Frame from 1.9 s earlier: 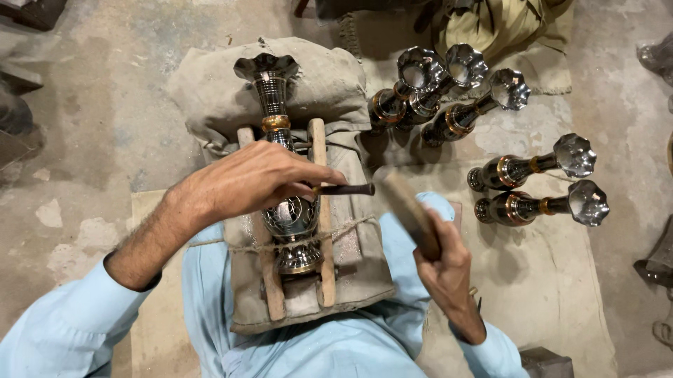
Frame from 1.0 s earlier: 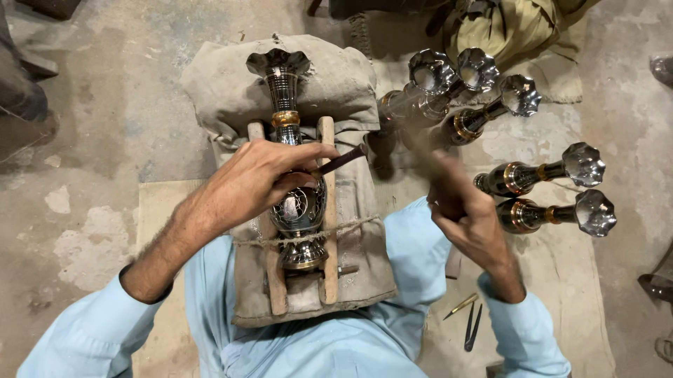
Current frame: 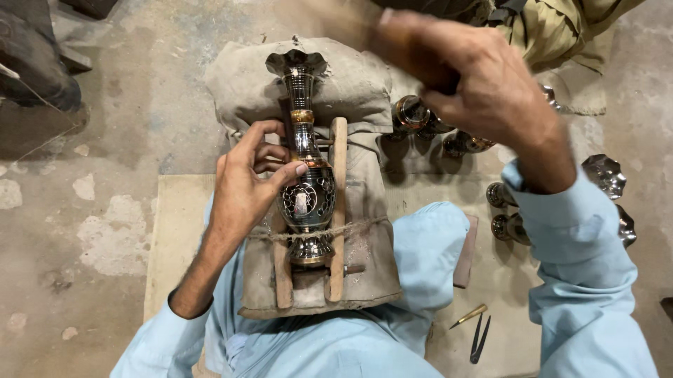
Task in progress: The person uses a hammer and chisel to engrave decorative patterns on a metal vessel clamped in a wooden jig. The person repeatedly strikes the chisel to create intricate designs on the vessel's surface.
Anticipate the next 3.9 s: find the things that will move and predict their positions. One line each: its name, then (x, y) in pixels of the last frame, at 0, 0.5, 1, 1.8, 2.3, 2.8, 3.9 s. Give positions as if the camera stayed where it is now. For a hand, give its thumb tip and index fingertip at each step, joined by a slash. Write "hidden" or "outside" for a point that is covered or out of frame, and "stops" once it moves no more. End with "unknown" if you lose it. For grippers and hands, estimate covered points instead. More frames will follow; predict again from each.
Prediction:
dark metal chisel: (288, 128) (314, 139) (330, 149) (324, 144) (319, 139) (321, 140) (332, 154)
wooden stick mallet: (394, 42) (397, 103) (452, 112) (432, 123) (434, 115) (411, 137) (398, 165)
left hand: (303, 166)/(285, 131) (308, 173)/(310, 129) (312, 176)/(328, 140) (311, 173)/(322, 133) (309, 172)/(315, 131) (311, 172)/(319, 129) (313, 182)/(331, 140)
right hand: (425, 77)/(380, 51) (433, 142)/(415, 89) (452, 171)/(453, 125) (457, 162)/(450, 106) (449, 164)/(444, 108) (438, 170)/(423, 122) (430, 200)/(422, 156)

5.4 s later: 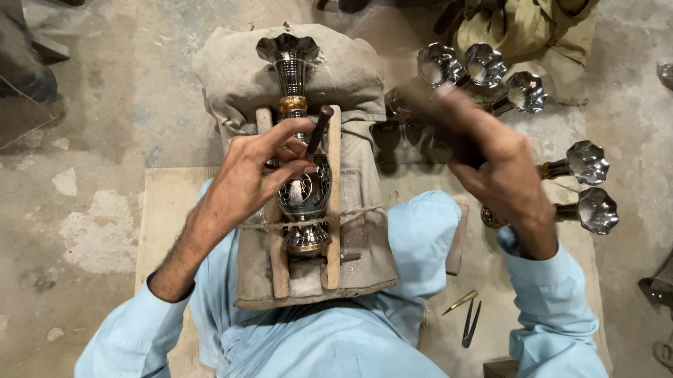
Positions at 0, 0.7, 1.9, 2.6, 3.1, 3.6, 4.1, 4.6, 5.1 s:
dark metal chisel: (317, 133) (326, 137) (279, 146) (288, 145) (274, 129) (265, 134) (261, 137) (262, 135) (269, 141)
wooden stick mallet: (442, 124) (432, 150) (428, 146) (409, 162) (414, 151) (380, 35) (289, 14) (314, 12) (396, 54)
left hand: (309, 166)/(314, 123) (312, 167)/(324, 126) (286, 178)/(273, 132) (291, 170)/(285, 132) (291, 158)/(270, 117) (292, 158)/(264, 121) (285, 160)/(257, 133) (285, 160)/(260, 127) (291, 165)/(260, 133)
right hand: (443, 150)/(438, 101) (447, 183)/(450, 136) (406, 211)/(415, 179) (444, 196)/(427, 148) (457, 186)/(424, 131) (403, 48)/(347, 1) (333, 37)/outside (362, 43)/outside (436, 65)/(378, 18)

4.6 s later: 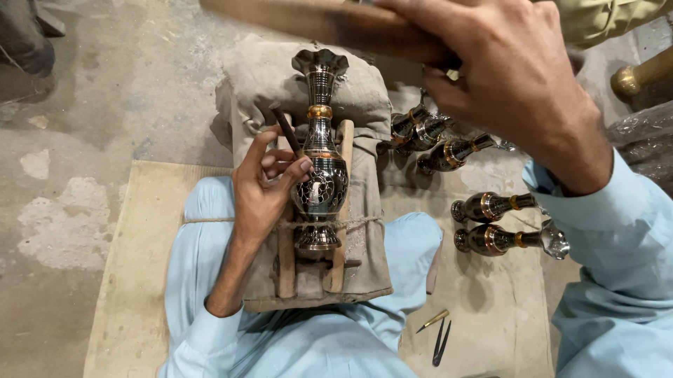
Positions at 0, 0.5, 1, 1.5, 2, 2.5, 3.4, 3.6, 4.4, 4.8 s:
dark metal chisel: (288, 133) (292, 140) (320, 143) (332, 155) (322, 147) (329, 152) (320, 149) (311, 158) (292, 152) (283, 160)
wooden stick mallet: (389, 34) (427, 81) (412, 152) (427, 145) (432, 146) (431, 152) (443, 147) (435, 171) (437, 104) (395, 107)
left hand: (307, 159)/(286, 126) (308, 165)/(285, 132) (318, 172)/(318, 133) (315, 175)/(331, 141) (320, 173)/(321, 134) (318, 175)/(325, 139) (323, 167)/(327, 127) (330, 173)/(315, 133) (317, 165)/(294, 137) (313, 165)/(283, 137)
right hand: (417, 65)/(380, 2) (456, 94)/(420, 51) (450, 188)/(428, 137) (467, 171)/(461, 127) (471, 177)/(459, 131) (466, 178)/(454, 136) (468, 173)/(447, 126) (458, 187)/(423, 142) (443, 111)/(394, 73) (430, 115)/(389, 72)

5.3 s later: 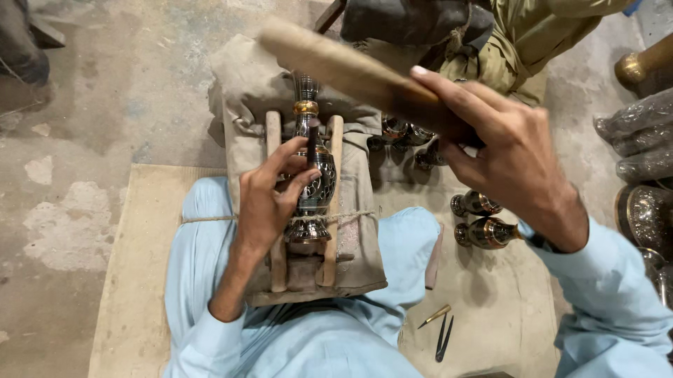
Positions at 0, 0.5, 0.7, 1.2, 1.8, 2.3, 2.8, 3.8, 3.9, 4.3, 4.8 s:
dark metal chisel: (312, 146) (284, 153) (283, 156) (270, 170) (263, 188) hidden hidden (279, 181) (279, 179) (304, 172) (341, 182)
wooden stick mallet: (400, 94) (435, 142) (392, 87) (413, 121) (369, 131) (335, 160) (349, 163) (417, 138) (373, 137) (404, 150) (435, 199)
left hand: (314, 171)/(305, 135) (305, 169)/(280, 139) (307, 168)/(279, 138) (299, 174)/(273, 151) (293, 183)/(257, 164) (293, 184)/(255, 168) (296, 179)/(271, 169) (300, 178)/(275, 154) (303, 178)/(275, 150) (306, 188)/(298, 158) (318, 202)/(338, 173)
right hand: (443, 126)/(422, 85) (440, 145)/(410, 119) (424, 110)/(400, 65) (436, 134)/(394, 98) (402, 135)/(365, 103) (349, 161)/(294, 140) (372, 159)/(322, 129) (397, 138)/(359, 117) (401, 139)/(368, 115) (437, 158)/(417, 132) (424, 217)/(441, 183)

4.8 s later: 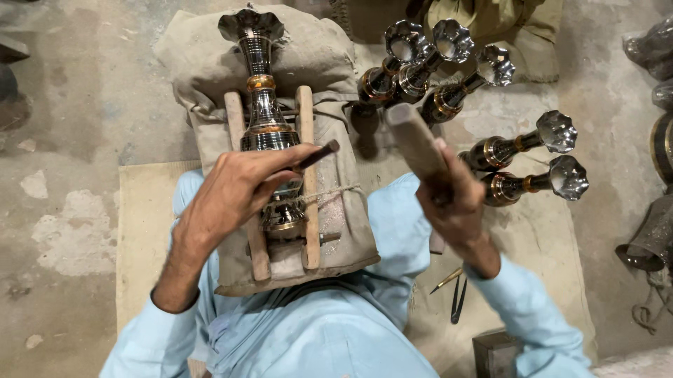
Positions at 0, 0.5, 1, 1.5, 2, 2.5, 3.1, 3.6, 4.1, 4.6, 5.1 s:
dark metal chisel: (316, 156) (328, 151) (329, 155) (326, 143) (261, 141) (261, 144) (280, 133) (307, 135) (325, 152) (333, 168) (329, 166)
wooden stick mallet: (426, 160) (370, 194) (409, 179) (409, 162) (366, 145) (379, 103) (388, 82) (419, 98) (419, 146) (385, 192) (383, 183)
left hand: (294, 182)/(310, 147) (303, 169)/(328, 138) (301, 167)/(329, 144) (300, 164)/(320, 132) (279, 160)/(253, 132) (280, 162)/(250, 134) (283, 163)/(272, 125) (294, 163)/(301, 123) (302, 171)/(326, 141) (284, 167)/(332, 155) (288, 170)/(324, 159)
right hand: (419, 181)/(428, 141) (386, 229)/(379, 182) (396, 215)/(414, 180) (404, 195)/(423, 154) (405, 161)/(385, 128) (405, 110)/(377, 60) (417, 114)/(411, 64) (426, 151)/(427, 97) (410, 190)/(427, 149) (389, 215)/(403, 188) (390, 219)/(399, 183)

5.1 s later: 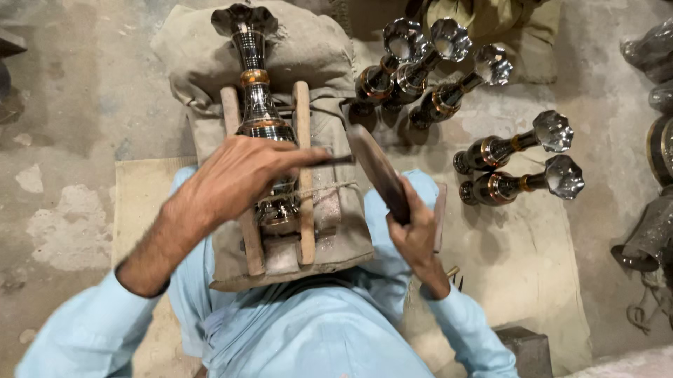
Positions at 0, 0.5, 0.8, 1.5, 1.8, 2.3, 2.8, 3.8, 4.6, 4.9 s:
dark metal chisel: (326, 162) (254, 153) (260, 162) (299, 147) (318, 153) (334, 164) (317, 130) (331, 159) stops
wooden stick mallet: (383, 178) (365, 151) (379, 130) (403, 110) (413, 153) (404, 209) (398, 191) (395, 199) (418, 220) (375, 212)
left hand: (285, 166)/(321, 155) (273, 169)/(245, 139) (269, 172)/(253, 153) (291, 173)/(294, 135) (295, 175)/(314, 142) (297, 169)/(335, 151) (302, 157)/(317, 118) (296, 169)/(330, 144) (300, 166)/(330, 150) (302, 159)/(331, 146)
right hand: (390, 214)/(399, 179) (402, 168)/(377, 133) (413, 127)/(388, 92) (411, 166)/(411, 116) (415, 188)/(427, 142) (388, 240)/(409, 208) (384, 247)/(418, 194) (377, 241)/(393, 221) (366, 251)/(386, 233) (362, 250)/(379, 235)

